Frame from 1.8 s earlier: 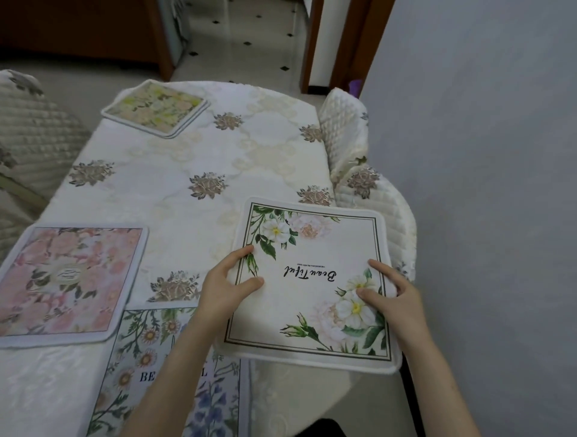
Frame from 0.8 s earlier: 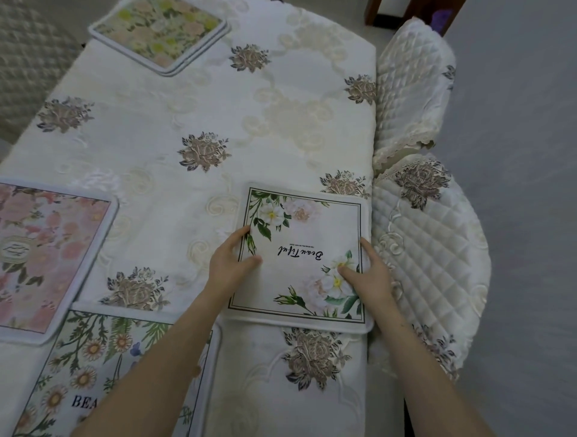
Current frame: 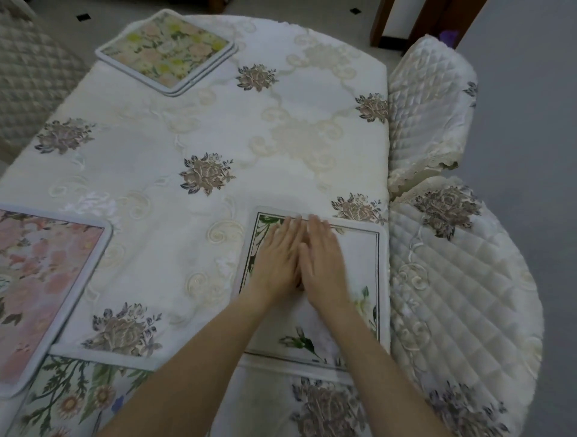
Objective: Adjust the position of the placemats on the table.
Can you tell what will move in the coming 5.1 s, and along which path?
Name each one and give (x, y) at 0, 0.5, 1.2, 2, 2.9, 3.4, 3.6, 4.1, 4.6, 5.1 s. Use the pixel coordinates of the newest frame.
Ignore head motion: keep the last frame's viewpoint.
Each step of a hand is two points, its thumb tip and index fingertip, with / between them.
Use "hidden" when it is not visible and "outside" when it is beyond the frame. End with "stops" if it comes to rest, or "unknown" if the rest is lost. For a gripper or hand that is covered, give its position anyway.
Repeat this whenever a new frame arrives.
left hand: (304, 254)/(300, 229) (268, 235)/(264, 210) (293, 316)/(290, 283) (265, 361)/(259, 369) unknown
right hand: (302, 242)/(312, 216) (348, 244)/(363, 220) (311, 315)/(325, 284) (368, 351)/(359, 328) unknown

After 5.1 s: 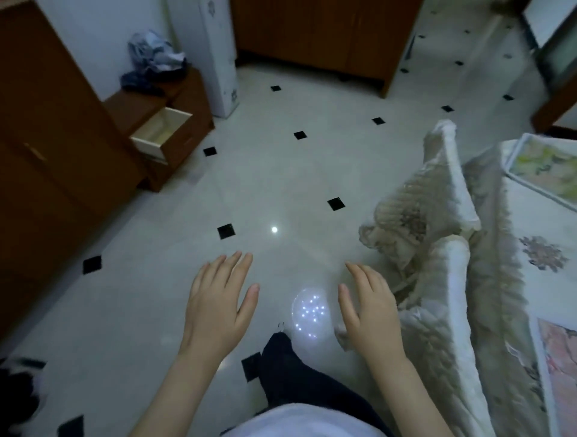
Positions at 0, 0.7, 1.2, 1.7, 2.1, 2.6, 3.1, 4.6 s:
green and yellow floral placemat: (547, 168) (547, 168) (547, 168) (547, 168) (547, 168) (547, 168) (547, 168) (575, 151)
left hand: (252, 282)/(246, 260) (310, 116)/(312, 116) (356, 55)/(361, 57) (436, 32)/(439, 38) (490, 45)/(495, 54) (560, 54)/(568, 65) outside outside
right hand: (344, 284)/(345, 267) (355, 135)/(361, 135) (386, 76)/(394, 82) (458, 56)/(465, 62) (504, 63)/(512, 73) (547, 69)/(555, 82) outside (566, 145)/outside

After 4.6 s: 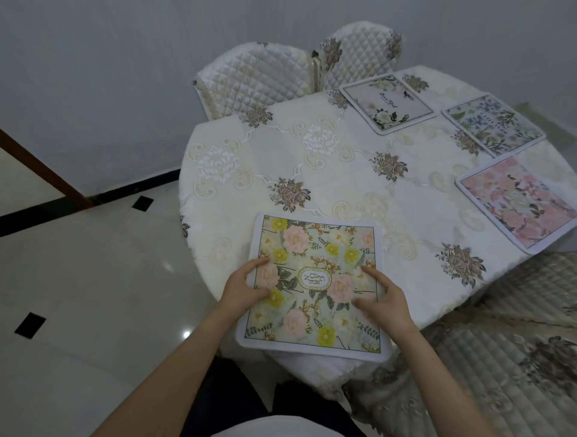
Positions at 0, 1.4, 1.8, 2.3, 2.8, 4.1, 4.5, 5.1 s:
green and yellow floral placemat: (315, 284) (248, 152) (268, 137) (271, 135) stops
left hand: (270, 293)/(270, 261) (215, 131)/(228, 113) (242, 114)/(259, 103) (254, 111)/(269, 98) (257, 115)/(268, 102) (278, 107)/(290, 102) (257, 129)/(269, 123) (257, 92)/(261, 98)
right hand: (354, 302)/(360, 269) (263, 169)/(285, 155) (273, 148)/(298, 145) (272, 144)/(294, 144) (275, 147)/(299, 152) (295, 126)/(315, 131) (263, 134)/(280, 134) (273, 117)/(279, 123)

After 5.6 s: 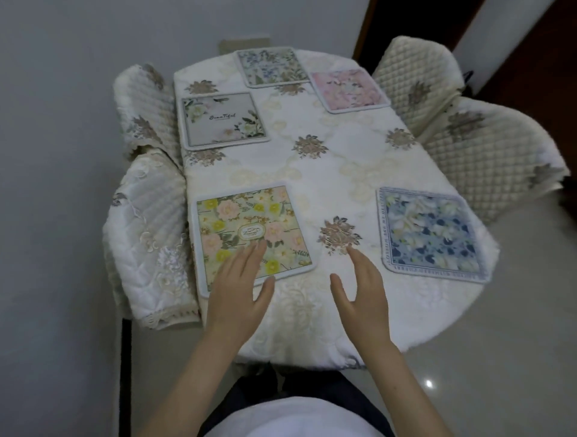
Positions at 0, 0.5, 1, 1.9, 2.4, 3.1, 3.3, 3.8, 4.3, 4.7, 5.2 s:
blue floral placemat with lettered border: (431, 233) (431, 233) (431, 233) (422, 237) (401, 247) (394, 220) (390, 216) (389, 222) (389, 224) (391, 230) (387, 233)
left hand: (270, 275)/(265, 243) (367, 278)/(359, 249) (513, 310)/(486, 283) (464, 216)/(436, 206) (410, 234)/(392, 218) (417, 213)/(405, 197) (411, 209)/(399, 193) (406, 215)/(386, 200) (405, 206)/(389, 208) (407, 186)/(395, 174) (391, 189)/(375, 178)
right hand: (334, 275)/(346, 249) (445, 304)/(458, 277) outside (504, 224)/(502, 208) (467, 233)/(463, 216) (466, 203)/(457, 183) (456, 199)/(447, 181) (451, 201)/(444, 182) (452, 192)/(443, 183) (408, 178)/(398, 169) (428, 179)/(424, 166)

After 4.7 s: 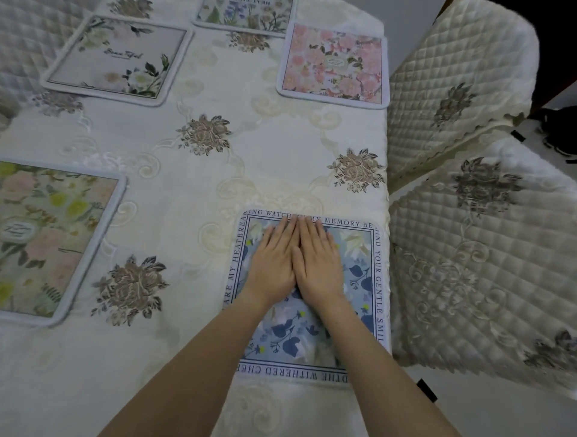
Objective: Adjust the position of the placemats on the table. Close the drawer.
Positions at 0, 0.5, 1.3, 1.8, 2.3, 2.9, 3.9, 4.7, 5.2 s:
blue floral placemat with lettered border: (307, 293) (301, 293) (307, 278) (302, 268) (302, 268) (302, 268) (302, 268) hidden hidden
left hand: (300, 254)/(297, 225) (262, 250)/(255, 220) (269, 326)/(264, 289) (250, 312)/(245, 304) (302, 433)/(286, 375) outside outside outside outside
right hand: (296, 243)/(303, 219) (343, 256)/(356, 230) (316, 322)/(324, 288) (356, 311)/(352, 301) (451, 397)/(438, 357) outside unknown

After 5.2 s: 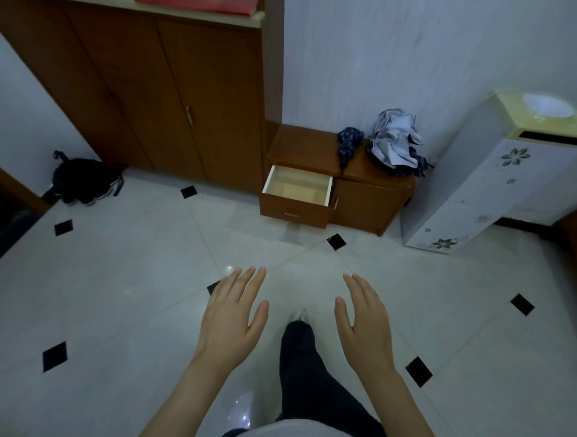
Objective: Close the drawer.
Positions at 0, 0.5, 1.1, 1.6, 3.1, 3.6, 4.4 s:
wooden drawer: (297, 195) (297, 195) (297, 195) (297, 195) (300, 185) stops
left hand: (264, 300)/(261, 273) (293, 161)/(289, 154) (292, 150)/(293, 143) (286, 186)/(287, 179) (298, 168)/(297, 156) (294, 178)/(296, 157) (294, 173)/(295, 158)
right hand: (340, 299)/(343, 277) (342, 161)/(343, 157) (315, 154)/(318, 152) (296, 194)/(299, 188) (297, 181)/(309, 167) (302, 176)/(312, 162) (305, 173)/(312, 165)

